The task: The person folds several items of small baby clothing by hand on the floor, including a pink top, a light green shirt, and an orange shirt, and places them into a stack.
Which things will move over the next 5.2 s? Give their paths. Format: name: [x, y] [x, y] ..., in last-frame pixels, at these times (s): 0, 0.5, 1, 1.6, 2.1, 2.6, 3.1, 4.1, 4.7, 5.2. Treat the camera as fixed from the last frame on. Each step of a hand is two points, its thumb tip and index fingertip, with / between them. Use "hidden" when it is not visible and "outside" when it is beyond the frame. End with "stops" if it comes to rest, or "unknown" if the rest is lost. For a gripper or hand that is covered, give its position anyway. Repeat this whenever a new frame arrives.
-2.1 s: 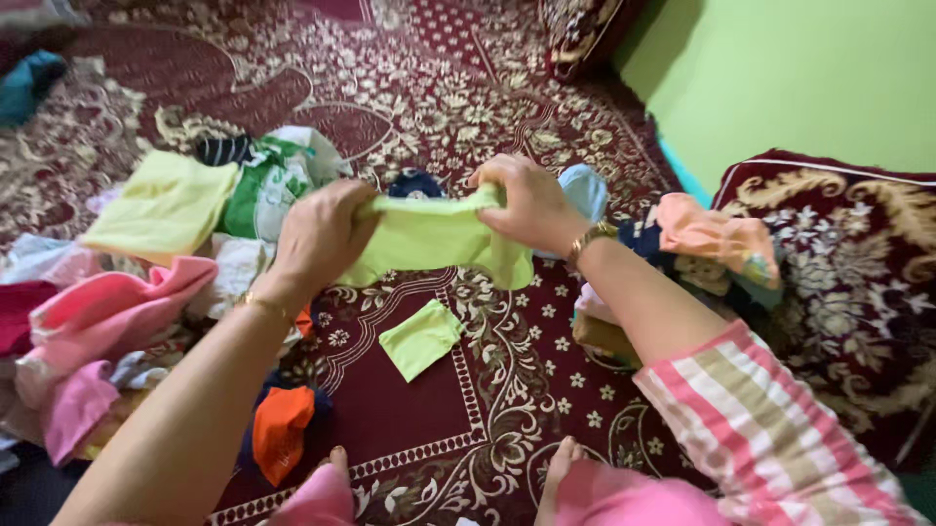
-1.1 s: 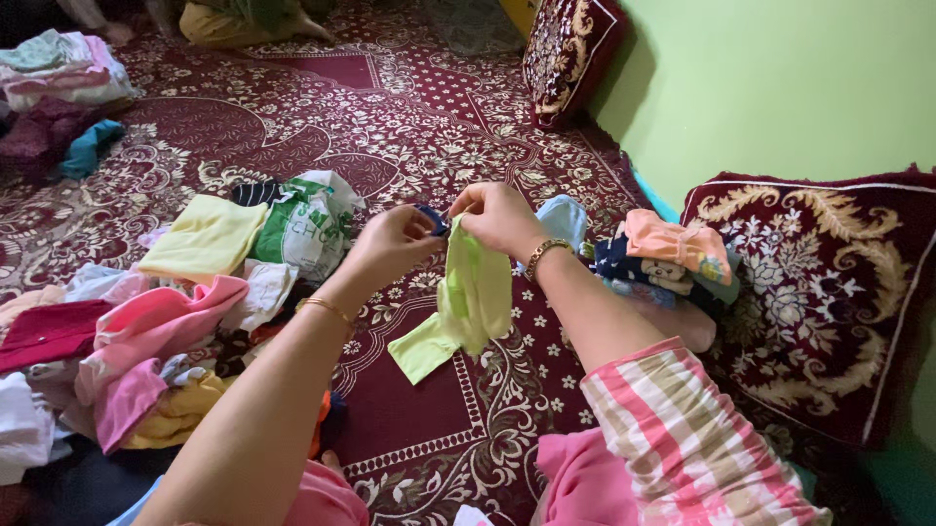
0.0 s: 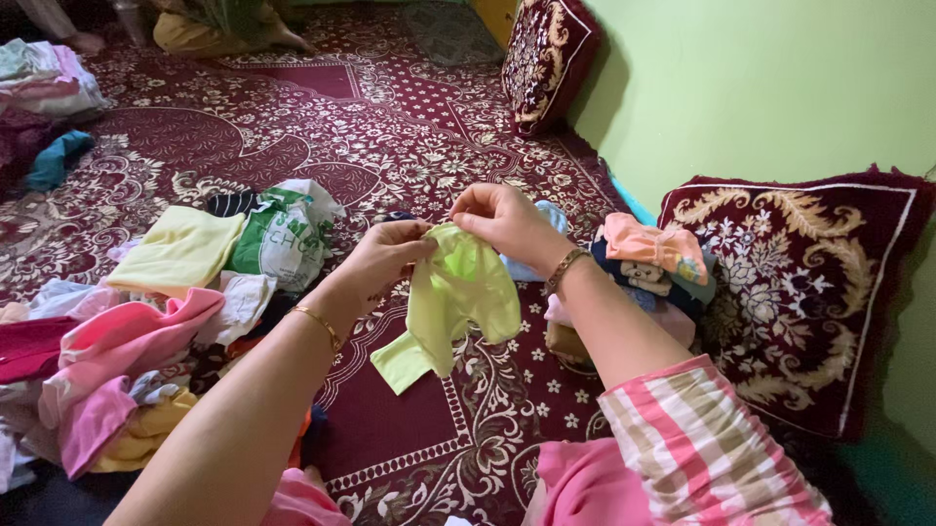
light green buttoned baby shirt: [459, 292] [428, 318] [439, 300] [429, 317] [418, 317] [427, 310] [431, 315] [425, 314] [439, 319] [404, 329]
left hand: [435, 242]/[441, 241] [438, 243]/[448, 242] [432, 238]/[443, 234] [437, 240]/[444, 241] [430, 237]/[437, 240] [420, 230]/[429, 234] [423, 235]/[429, 233] [414, 229]/[419, 230] [422, 269]/[413, 258] [409, 249]/[421, 241]
right hand: [456, 219]/[453, 218] [441, 228]/[446, 226] [452, 194]/[455, 203] [463, 187]/[463, 205] [429, 234]/[436, 227] [440, 219]/[438, 220] [437, 239]/[441, 237] [433, 224]/[425, 223] [443, 236]/[447, 232] [439, 272]/[446, 262]

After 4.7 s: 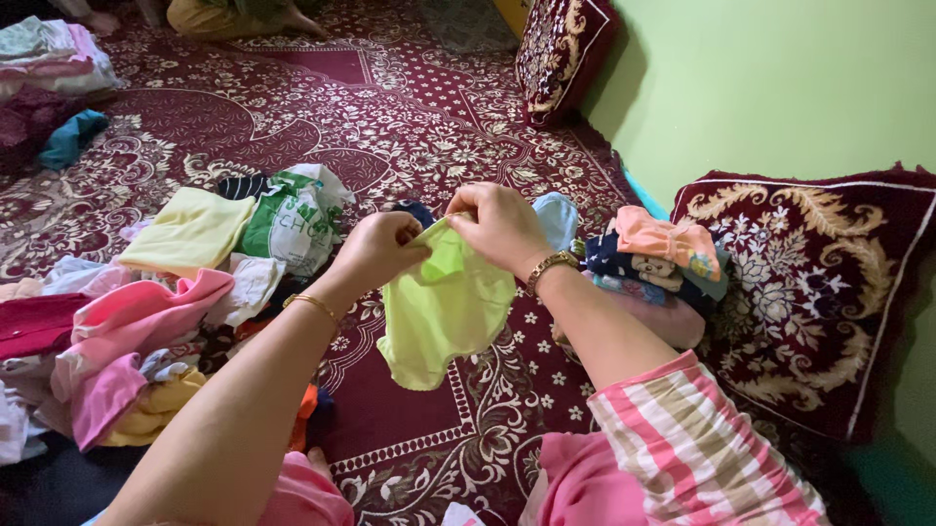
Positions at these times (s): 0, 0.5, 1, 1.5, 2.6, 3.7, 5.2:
light green buttoned baby shirt: [443, 304] [408, 312] [436, 275] [428, 304] [459, 280] [420, 252] [391, 260]
left hand: [427, 252]/[418, 241] [415, 232]/[428, 224] [420, 205]/[426, 203] [384, 207]/[383, 212] [435, 248]/[440, 235] [418, 207]/[430, 198] [370, 175]/[379, 181]
right hand: [450, 219]/[454, 216] [444, 256]/[452, 246] [440, 276]/[439, 264] [466, 275]/[453, 271] [434, 220]/[440, 203] [453, 230]/[446, 214] [402, 279]/[399, 264]

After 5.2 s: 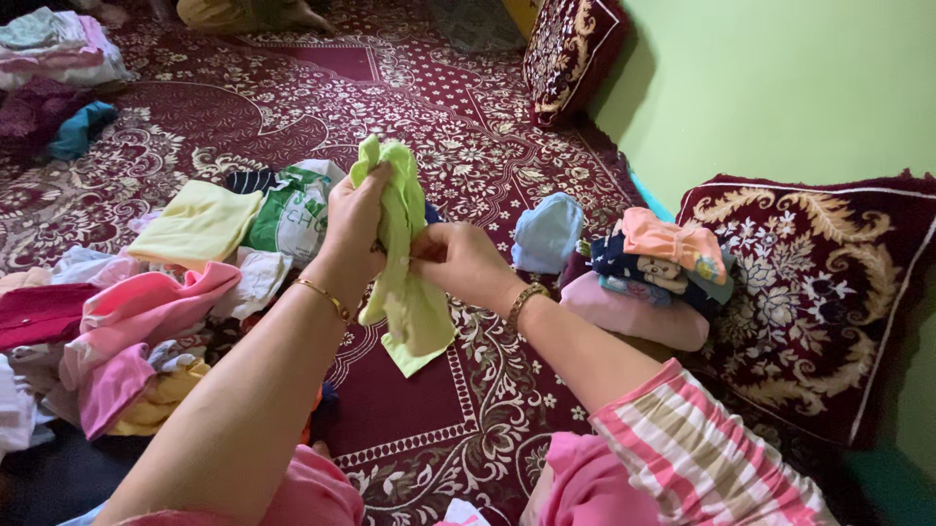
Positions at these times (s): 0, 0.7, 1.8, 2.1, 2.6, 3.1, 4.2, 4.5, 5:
light green buttoned baby shirt: [404, 248] [400, 231] [444, 225] [441, 222] [442, 228] [446, 231] [453, 222] stops
left hand: [385, 163]/[394, 169] [367, 141]/[391, 149] [439, 187]/[442, 188] [436, 186]/[438, 186] [439, 194]/[441, 195] [444, 202]/[444, 201] [456, 205]/[445, 188] [457, 205]/[453, 191] [461, 208]/[452, 194]
right hand: [415, 267]/[411, 252] [407, 228]/[413, 224] [451, 189]/[449, 189] [449, 189]/[447, 188] [449, 196]/[449, 195] [454, 203]/[456, 196] [464, 209]/[464, 198] stops

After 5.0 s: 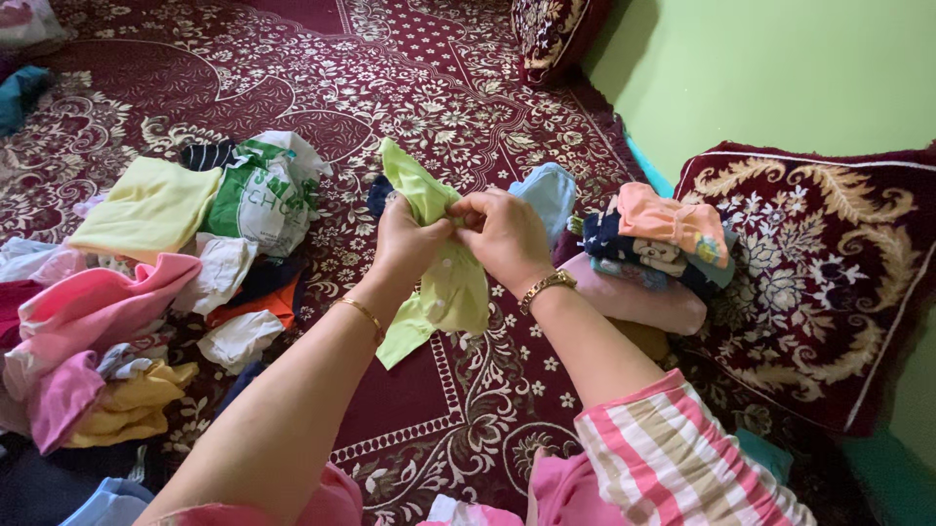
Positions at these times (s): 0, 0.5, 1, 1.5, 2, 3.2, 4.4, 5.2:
light green buttoned baby shirt: [446, 244] [444, 246] [421, 245] [427, 232] [414, 230] [432, 236] [426, 241] [425, 224]
left hand: [451, 221]/[441, 204] [442, 217]/[431, 202] [418, 200]/[409, 195] [406, 198]/[400, 197] [404, 192]/[397, 190] [436, 209]/[419, 198] [429, 199]/[426, 199] [423, 193]/[411, 196]
right hand: [455, 229]/[456, 213] [459, 220]/[455, 213] [449, 235]/[448, 232] [455, 214]/[461, 213] [425, 242]/[435, 232] [444, 218]/[451, 210] [448, 220]/[441, 214] [448, 225]/[451, 220]

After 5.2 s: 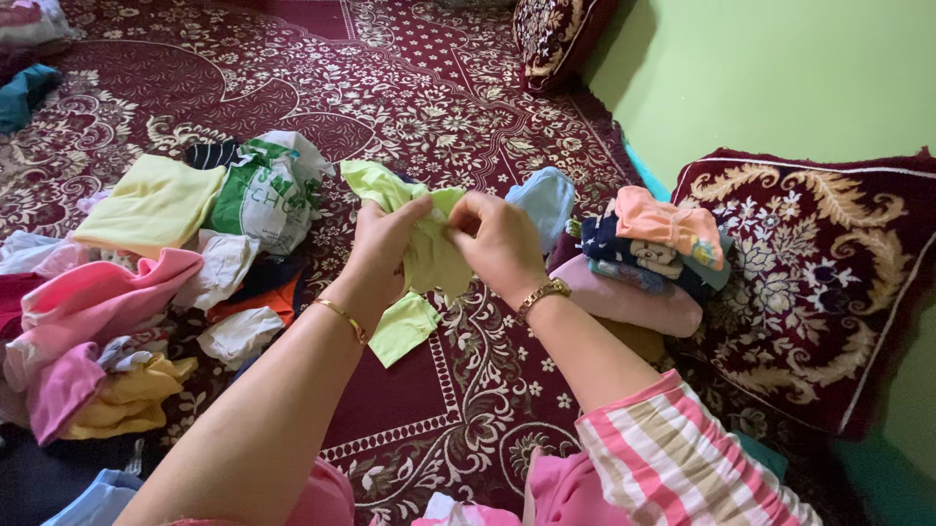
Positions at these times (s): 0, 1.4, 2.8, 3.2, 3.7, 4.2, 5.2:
light green buttoned baby shirt: [426, 226] [426, 209] [414, 198] [414, 198] [428, 207] stops
left hand: [424, 197]/[412, 200] [436, 213]/[416, 177] [435, 204]/[413, 175] [436, 207]/[410, 176] [446, 215]/[423, 182] [447, 210]/[427, 182] [447, 220]/[428, 178]
right hand: [449, 227]/[452, 223] [469, 203]/[478, 202] [453, 222]/[450, 219] [445, 225]/[446, 218] [453, 220]/[458, 213] [453, 222]/[454, 208] [466, 219]/[464, 217]

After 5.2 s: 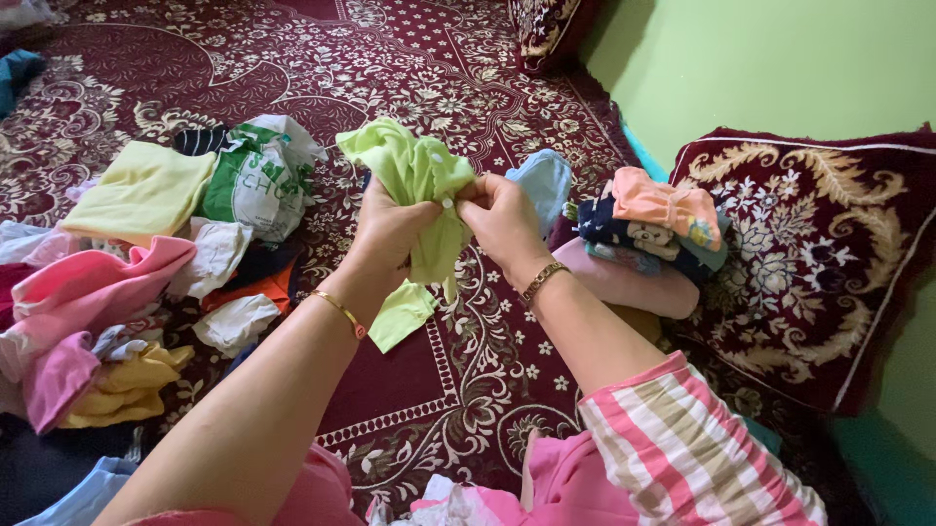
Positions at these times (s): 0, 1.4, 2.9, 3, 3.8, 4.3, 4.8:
light green buttoned baby shirt: [420, 186] [432, 249] [433, 242] [430, 240] [424, 249] [431, 256] [413, 275]
left hand: [440, 203]/[421, 161] [418, 180]/[434, 184] [353, 161]/[364, 170] [360, 167]/[369, 175] [379, 184]/[370, 192] [356, 231]/[351, 217] [339, 242]/[348, 243]
right hand: [461, 203]/[459, 201] [448, 217]/[464, 150] [483, 203]/[501, 213] [486, 196]/[522, 220] [495, 198]/[497, 199] [518, 192]/[515, 196] [483, 238]/[480, 240]

